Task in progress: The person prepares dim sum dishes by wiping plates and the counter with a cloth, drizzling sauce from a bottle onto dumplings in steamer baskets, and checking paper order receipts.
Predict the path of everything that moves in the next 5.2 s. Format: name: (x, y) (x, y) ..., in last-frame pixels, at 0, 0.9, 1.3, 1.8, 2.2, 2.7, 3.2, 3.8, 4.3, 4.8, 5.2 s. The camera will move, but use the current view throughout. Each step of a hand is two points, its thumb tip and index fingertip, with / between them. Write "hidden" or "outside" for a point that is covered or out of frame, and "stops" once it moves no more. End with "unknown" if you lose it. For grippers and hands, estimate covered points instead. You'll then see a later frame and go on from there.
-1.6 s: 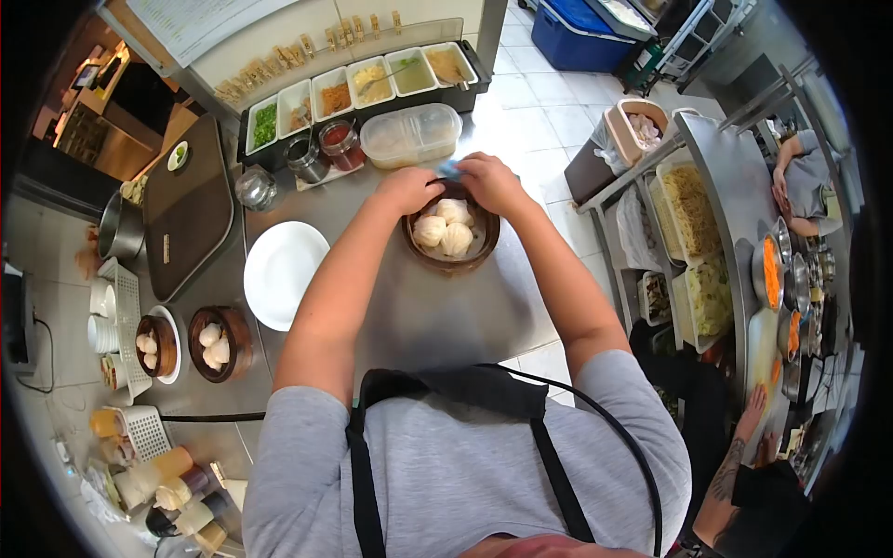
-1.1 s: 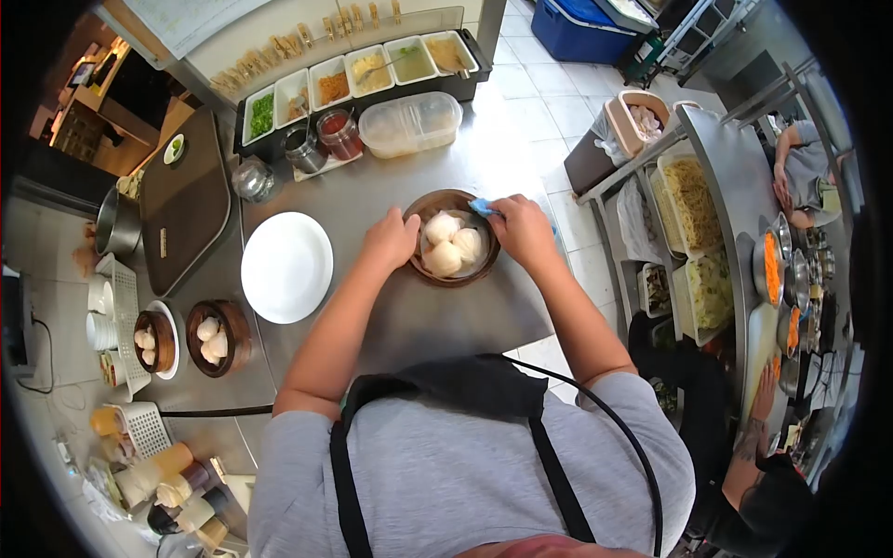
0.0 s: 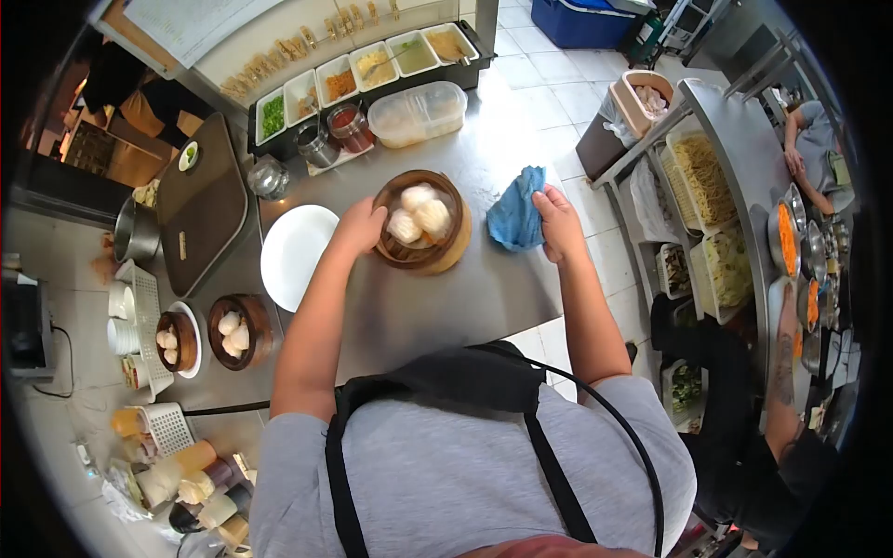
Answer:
light bamboo steamer basket with dumplings: (421, 220) (362, 228) (383, 300) (390, 308) stops
blue cleaning cloth: (516, 212) (445, 249) (383, 196) (608, 178) (585, 195) (531, 195) (508, 217) (503, 203) (490, 222) (414, 200) (598, 174)
left hand: (383, 207)/(380, 208) (314, 233)/(315, 242) (345, 303)/(335, 302) (336, 302)/(331, 296) (392, 220)/(390, 205) (573, 138)/(571, 130) (466, 137)/(461, 132) (436, 129)/(433, 124) (483, 259)/(480, 234) (383, 216)/(380, 194) (290, 308)/(288, 298)
right hand: (534, 191)/(523, 185) (440, 223)/(427, 229) (378, 227)/(372, 206) (640, 169)/(615, 163) (614, 181)/(588, 164) (573, 172)/(571, 110) (560, 193)/(562, 180) (582, 168)/(600, 157) (507, 240)/(517, 205) (422, 222)/(418, 192) (591, 183)/(587, 171)

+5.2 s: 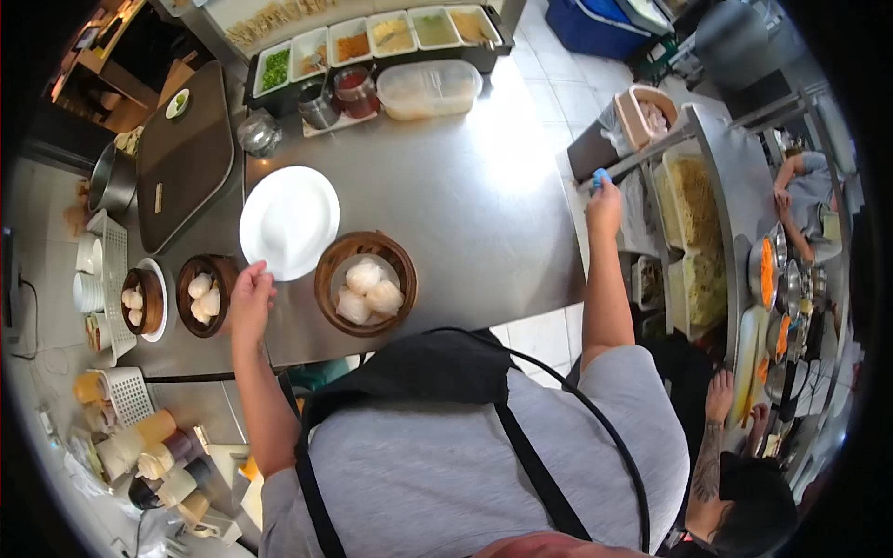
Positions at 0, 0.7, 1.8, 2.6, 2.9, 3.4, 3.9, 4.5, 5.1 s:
light bamboo steamer basket with dumplings: (366, 283) (339, 296) (267, 228) (282, 225) stops
dark bamboo steamer basket with dumplings: (207, 294) (207, 294) (207, 294) (224, 295) (242, 315) (232, 305) (218, 325) (194, 334) (159, 362)
blue cleaning cloth: (600, 179) (492, 144) (387, 229) (179, 292) (183, 320) (225, 312) (208, 290) (244, 361) (193, 256)
left hand: (270, 275)/(267, 264) (337, 254)/(333, 244) (247, 240)/(250, 253) (186, 318)/(183, 308) (191, 321)/(192, 310) (189, 328)/(186, 322) (180, 329)/(177, 320) (165, 356)/(166, 355) (147, 394)/(156, 395)
right hand: (591, 186)/(589, 174) (496, 159)/(492, 144) (407, 243)/(394, 233) (188, 301)/(175, 288) (180, 311)/(178, 308) (232, 324)/(238, 312) (196, 285)/(196, 279) (256, 356)/(242, 359) (202, 275)/(190, 263)

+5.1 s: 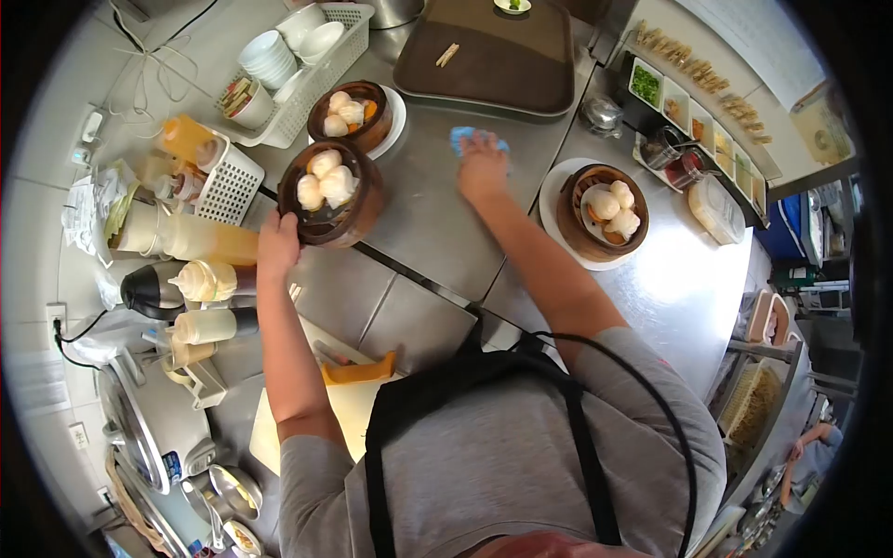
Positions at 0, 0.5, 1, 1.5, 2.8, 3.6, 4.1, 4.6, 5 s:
dark bamboo steamer basket with dumplings: (331, 193) (371, 181) (451, 204) (525, 190) (436, 209) stops
blue cleaning cloth: (472, 139) (454, 196) (523, 194) (572, 308) (602, 226) (616, 226) stops
squeeze bottle of dark sauce with wrapped top: (216, 282) (216, 282) (216, 282) (216, 282) (202, 280) (334, 226) (349, 210) (454, 156) (467, 158)
left hand: (291, 212)/(297, 221) (327, 203)/(328, 210) (404, 219)/(404, 197) (492, 202)/(487, 170) (218, 261)/(190, 287) (356, 223)/(371, 190) (375, 208)/(392, 174) (480, 157)/(501, 133) (495, 162)/(518, 137)
right hand: (465, 164)/(461, 142) (460, 195)/(454, 172) (543, 188)/(522, 162) (588, 281)/(564, 285) (611, 212)/(616, 201) (632, 223)/(642, 209) stops

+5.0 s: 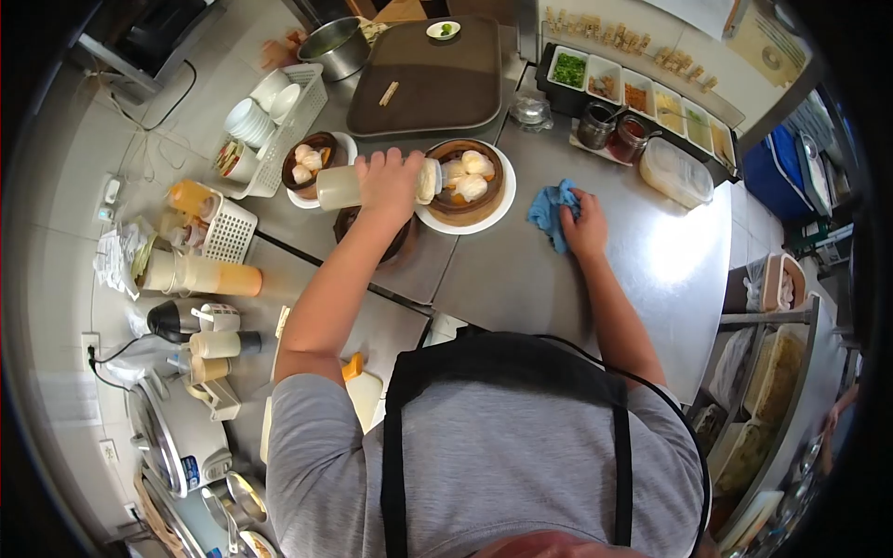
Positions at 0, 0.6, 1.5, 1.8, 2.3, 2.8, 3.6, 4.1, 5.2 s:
dark bamboo steamer basket with dumplings: (396, 240) (396, 240) (383, 233) (374, 245) (409, 221) (515, 207) (503, 186) (452, 158) (416, 165)
blue cleaning cloth: (551, 211) (557, 211) (540, 240) (500, 264) (465, 269) (484, 271) (535, 252) (585, 247) (493, 210)
squeeze bottle of dark sauce with wrapped top: (377, 183) (224, 306) (229, 311) stops
left hand: (399, 180)/(415, 155) (235, 292)/(212, 303) (359, 210)/(358, 204) (337, 231)/(333, 231) (356, 219)/(350, 228) (461, 186)/(453, 188) (453, 180)/(447, 191) (406, 151)/(403, 170) (308, 213)/(315, 215)
right hand: (566, 206)/(574, 191) (566, 206)/(572, 188) (533, 260)/(544, 234) (496, 258)/(495, 236) (481, 241)/(460, 236) (493, 216)/(468, 227) (535, 246)/(533, 242) (587, 248)/(592, 240) (481, 206)/(482, 195)

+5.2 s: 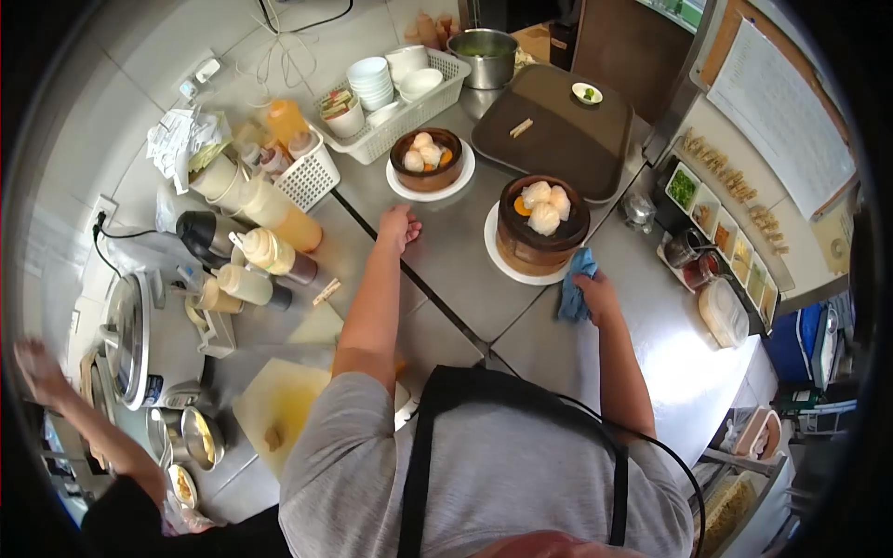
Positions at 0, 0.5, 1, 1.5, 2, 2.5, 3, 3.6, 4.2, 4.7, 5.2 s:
blue cleaning cloth: (576, 283) (623, 276) (618, 274) (624, 293) stops
wooden clothespin: (326, 292) (326, 292) (326, 292) (326, 292) (326, 292) (326, 292) (326, 292) (397, 230) (499, 150) (481, 129) (468, 134)
left hand: (405, 202)/(408, 207) (408, 191)/(411, 195) (405, 198)/(396, 191) (404, 202)/(399, 193) (407, 204)/(399, 195) (413, 222)/(402, 216) (498, 147)/(498, 138) (341, 280)/(331, 275) (491, 142)/(491, 141) (385, 169)/(384, 167) (407, 189)/(396, 181)
right hand: (575, 278)/(576, 267) (629, 289)/(635, 270) (624, 290)/(631, 272) (680, 251)/(685, 239) (774, 251)/(776, 245) (743, 209)/(743, 201) (627, 211)/(640, 193) (615, 180)/(632, 155) (505, 140)/(500, 124) (489, 115)/(486, 111) (472, 131)/(476, 130)

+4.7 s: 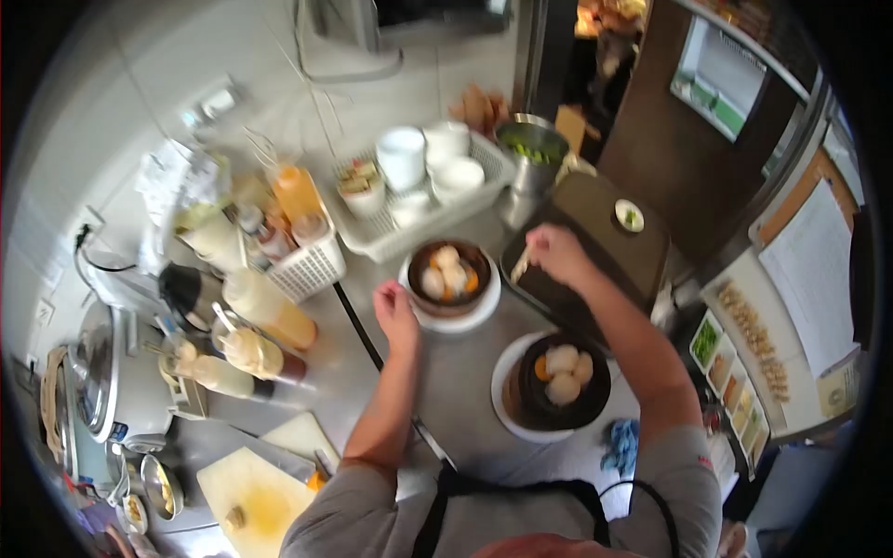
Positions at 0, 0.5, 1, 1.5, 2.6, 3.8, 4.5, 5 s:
wooden clothespin: (520, 265) (498, 253) stops
left hand: (400, 288)/(399, 285) (419, 308)/(409, 296) (417, 309)/(408, 297) (417, 313)/(406, 297) (516, 439)/(492, 394) unknown
right hand: (532, 249)/(529, 241) (504, 249)/(507, 248) (539, 234)/(536, 227) (590, 275)/(590, 256) (613, 367)/(609, 365) (594, 417)/(596, 410) (595, 416)/(595, 414) (588, 412)/(589, 406)

